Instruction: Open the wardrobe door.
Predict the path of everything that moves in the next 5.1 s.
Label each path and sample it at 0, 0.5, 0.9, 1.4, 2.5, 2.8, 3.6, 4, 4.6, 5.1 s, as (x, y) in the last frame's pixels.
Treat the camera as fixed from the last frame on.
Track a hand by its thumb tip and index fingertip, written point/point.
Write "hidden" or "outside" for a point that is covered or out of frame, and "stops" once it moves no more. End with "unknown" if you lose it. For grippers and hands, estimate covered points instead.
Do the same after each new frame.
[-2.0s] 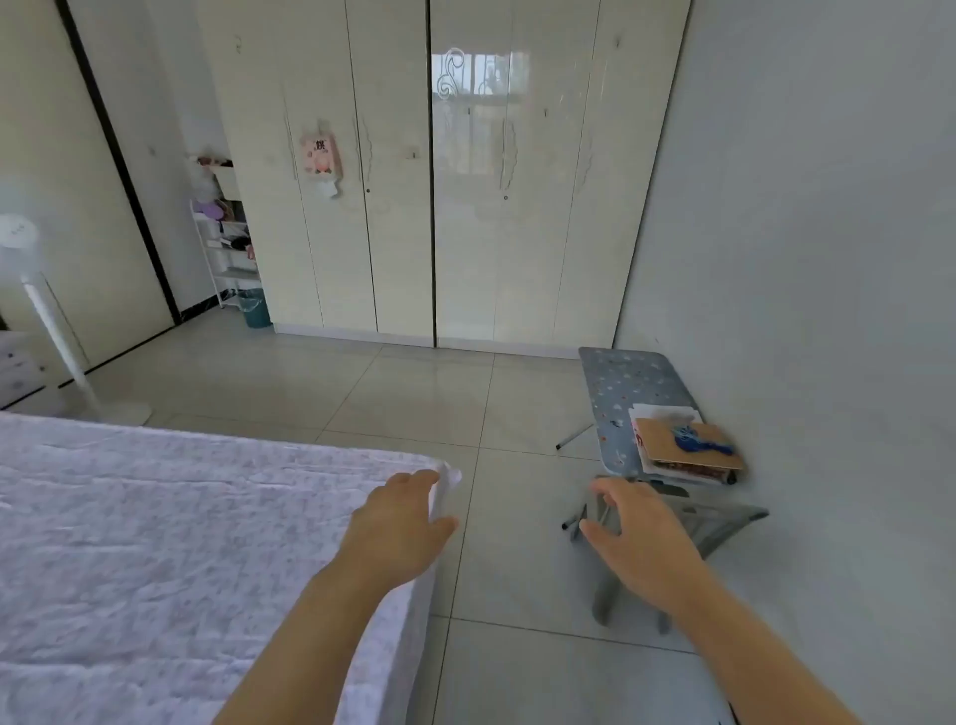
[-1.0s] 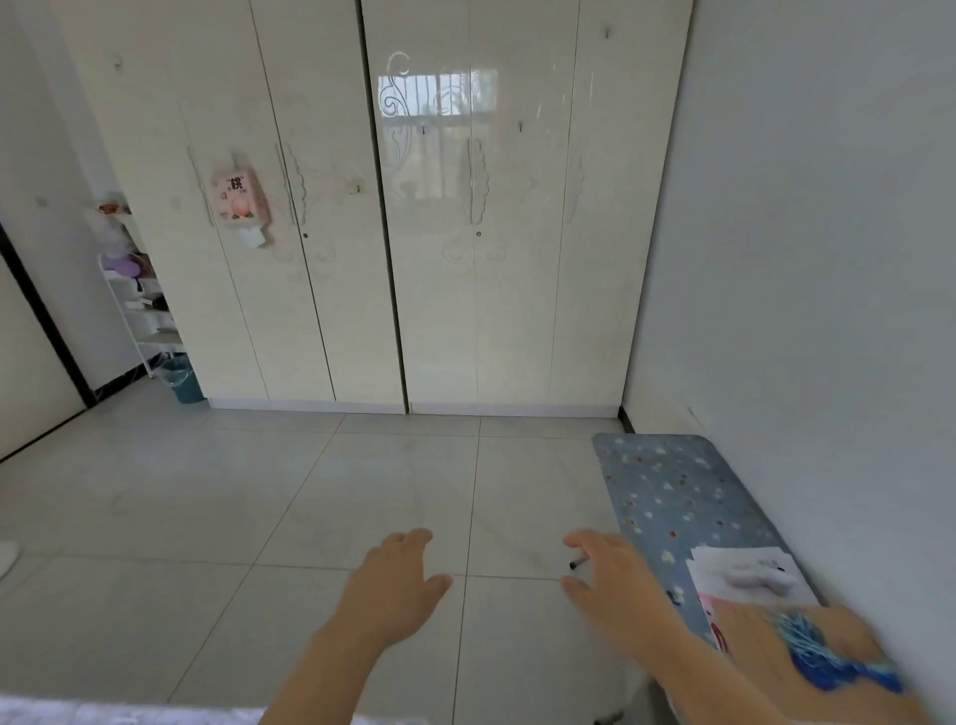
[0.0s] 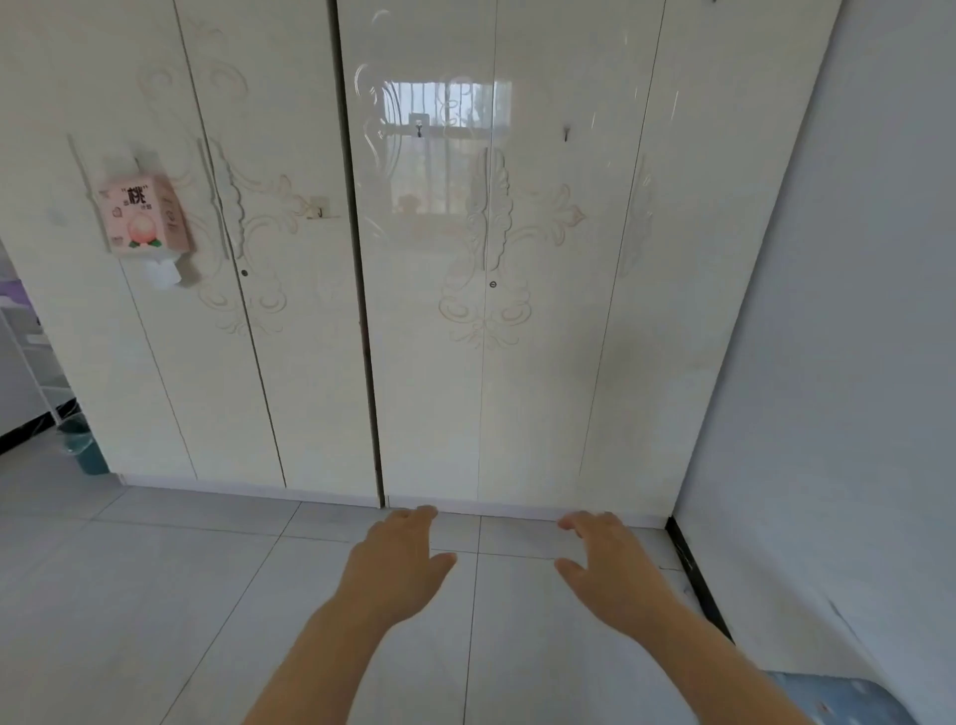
cream wardrobe door with keyhole: (556, 247) (556, 247) (556, 247) (556, 247) (559, 196) (559, 193) (572, 163) (613, 172) (662, 172) (673, 179)
left hand: (456, 542)/(435, 496) (458, 371)/(446, 355) (434, 317)/(430, 307) (441, 254)/(442, 241) (478, 215)/(482, 193) (477, 211)/(482, 194) (535, 214)/(547, 191) (592, 225)/(591, 189) (659, 238)/(663, 192) (670, 230)/(673, 194)
right hand: (554, 551)/(556, 514) (510, 377)/(513, 362) (475, 323)/(480, 312) (471, 270)/(478, 261) (507, 193)/(502, 198) (512, 195)/(507, 199) (532, 159)/(543, 140) (608, 166)/(603, 150) (671, 171)/(671, 145) (679, 176)/(682, 158)

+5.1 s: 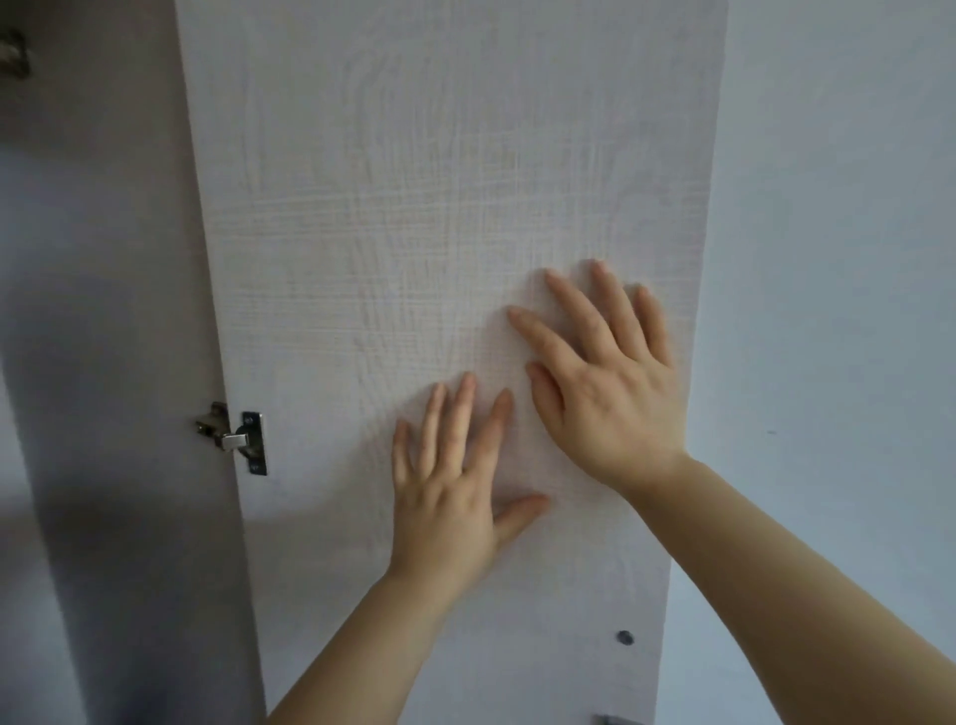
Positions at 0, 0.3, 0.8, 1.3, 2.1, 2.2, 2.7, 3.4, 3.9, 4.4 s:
cream wardrobe door with keyhole: (456, 351) (493, 337) (390, 375) (390, 375) hidden hidden hidden hidden hidden hidden
left hand: (546, 491)/(494, 394) (519, 486)/(464, 402) outside unknown
right hand: (537, 352)/(525, 305) (519, 385)/(497, 352) (188, 632)/(125, 571) outside unknown

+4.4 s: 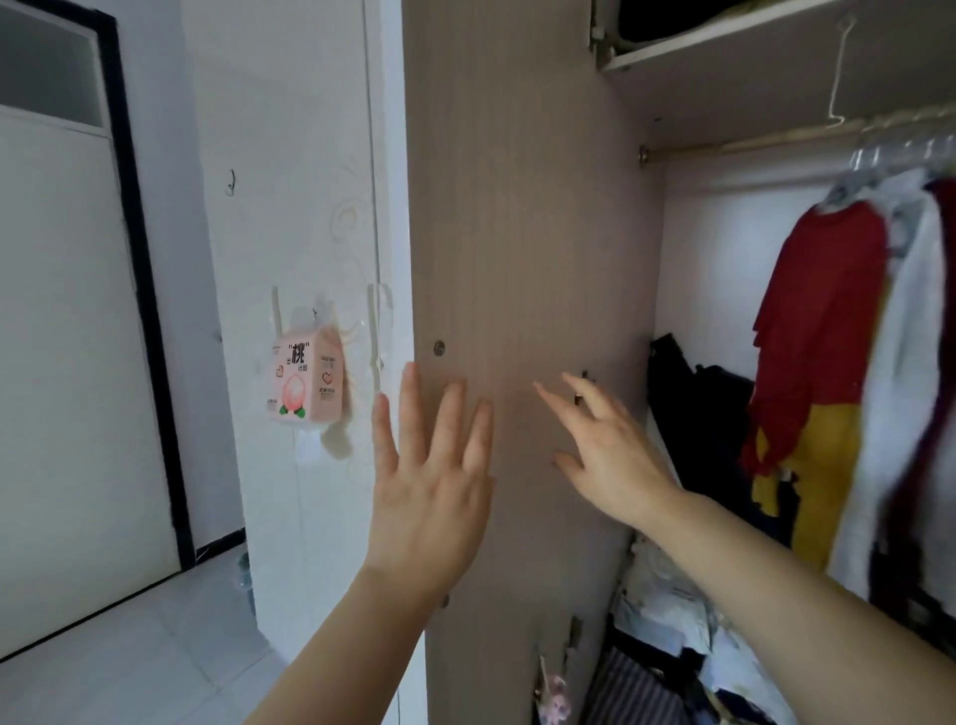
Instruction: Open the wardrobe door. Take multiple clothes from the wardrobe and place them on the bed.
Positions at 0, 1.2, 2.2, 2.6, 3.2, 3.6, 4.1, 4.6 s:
cream wardrobe door without keyhole: (508, 374) (516, 393) stops
red top on a gray hanger: (814, 329) (814, 329) (857, 312) (856, 299) (839, 285) (815, 307) (780, 386) (807, 528)
left hand: (471, 475)/(465, 401) (768, 375)/(740, 332) (831, 272)/(813, 238) (820, 229)/(799, 195) (814, 194)/(801, 166) (775, 224)/(773, 204) (746, 316)/(745, 299) (735, 423)/(733, 401)
right hand: (551, 450)/(536, 376) (786, 362)/(770, 320) (945, 241)/outside (939, 213)/(951, 182) (860, 172)/(864, 152) (825, 208)/(826, 185) (804, 313)/(800, 283) (817, 429)/(809, 392)

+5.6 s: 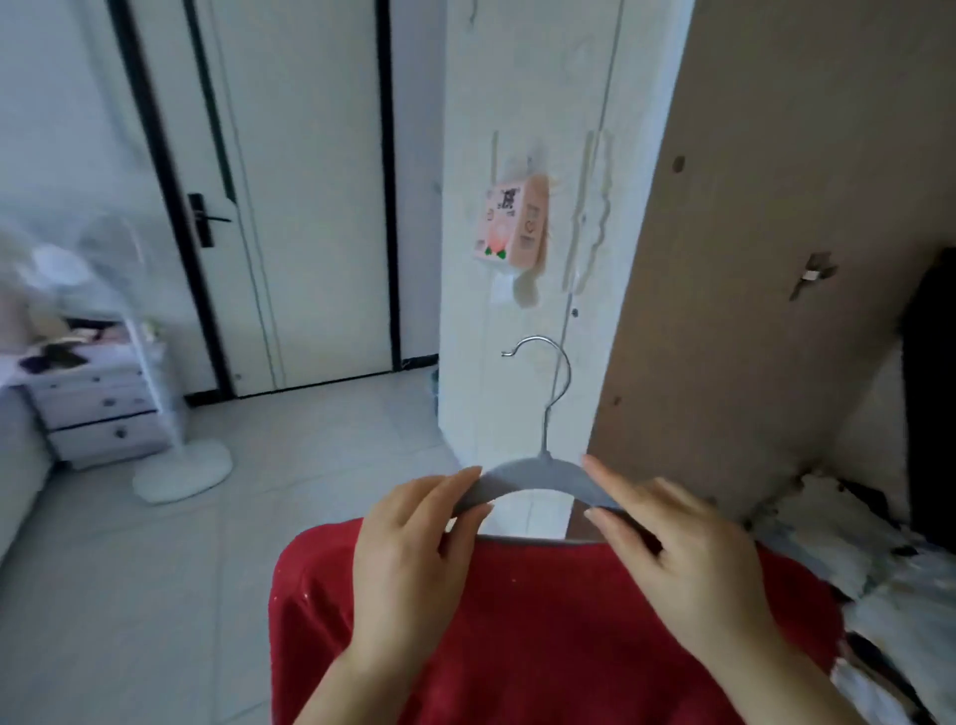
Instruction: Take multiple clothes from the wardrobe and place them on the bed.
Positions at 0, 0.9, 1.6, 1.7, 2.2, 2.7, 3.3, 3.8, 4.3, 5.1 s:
right hand: (596, 510)/(589, 452) outside unknown

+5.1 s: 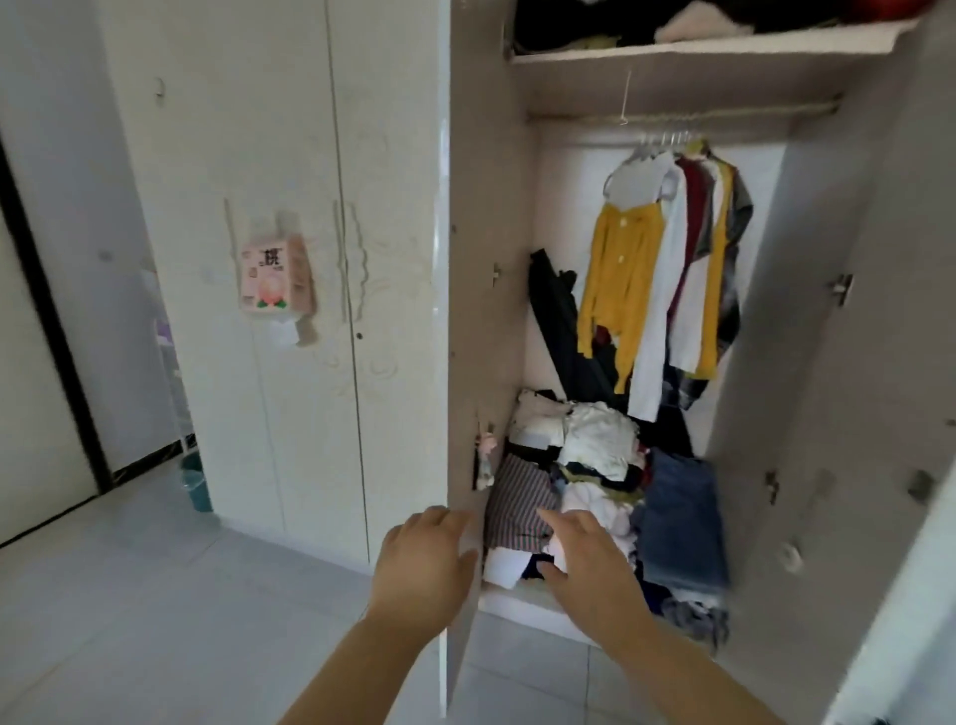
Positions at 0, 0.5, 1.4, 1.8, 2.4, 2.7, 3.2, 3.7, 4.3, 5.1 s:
yellow and white top on a gray hanger: (623, 269) (623, 269) (623, 269) (623, 269) (637, 243) (641, 241) (636, 235) (584, 271) (560, 325) (515, 401)
left hand: (476, 535)/(473, 495) (567, 389)/(567, 370) (625, 248)/(618, 225) (617, 221)/(611, 201) (615, 202)/(611, 183) (616, 202)/(612, 182) (614, 181)/(612, 160) (576, 202)/(569, 187) (563, 251)/(559, 242) (548, 309)/(535, 305)
right hand: (538, 551)/(535, 496) (609, 414)/(610, 378) (651, 255)/(642, 234) (639, 202)/(631, 182) (643, 155)/(639, 137) (649, 160)/(650, 145) (649, 148)/(649, 137) (593, 194)/(590, 184) (583, 241)/(578, 234) (545, 302)/(534, 292)

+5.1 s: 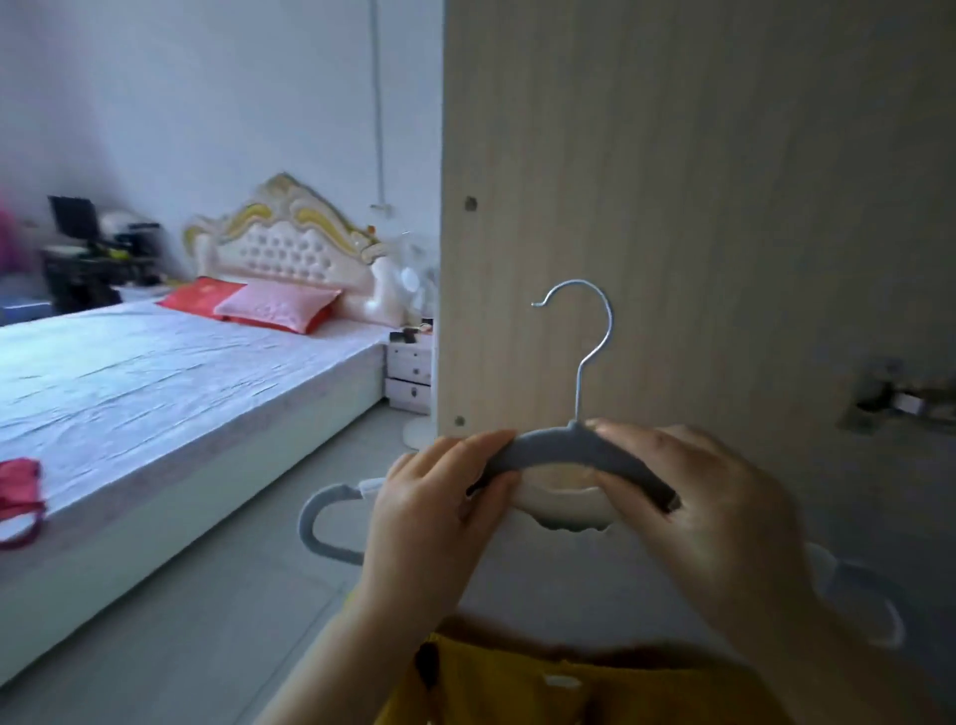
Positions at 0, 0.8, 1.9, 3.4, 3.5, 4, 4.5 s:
yellow and white top on a gray hanger: (568, 650) outside outside outside outside outside hidden
left hand: (513, 468)/(513, 432) outside outside outside outside outside (95, 355)/(118, 347)
right hand: (596, 470)/(588, 417) (5, 432)/(6, 396) outside outside outside outside/(7, 355) (113, 378)/(138, 367)

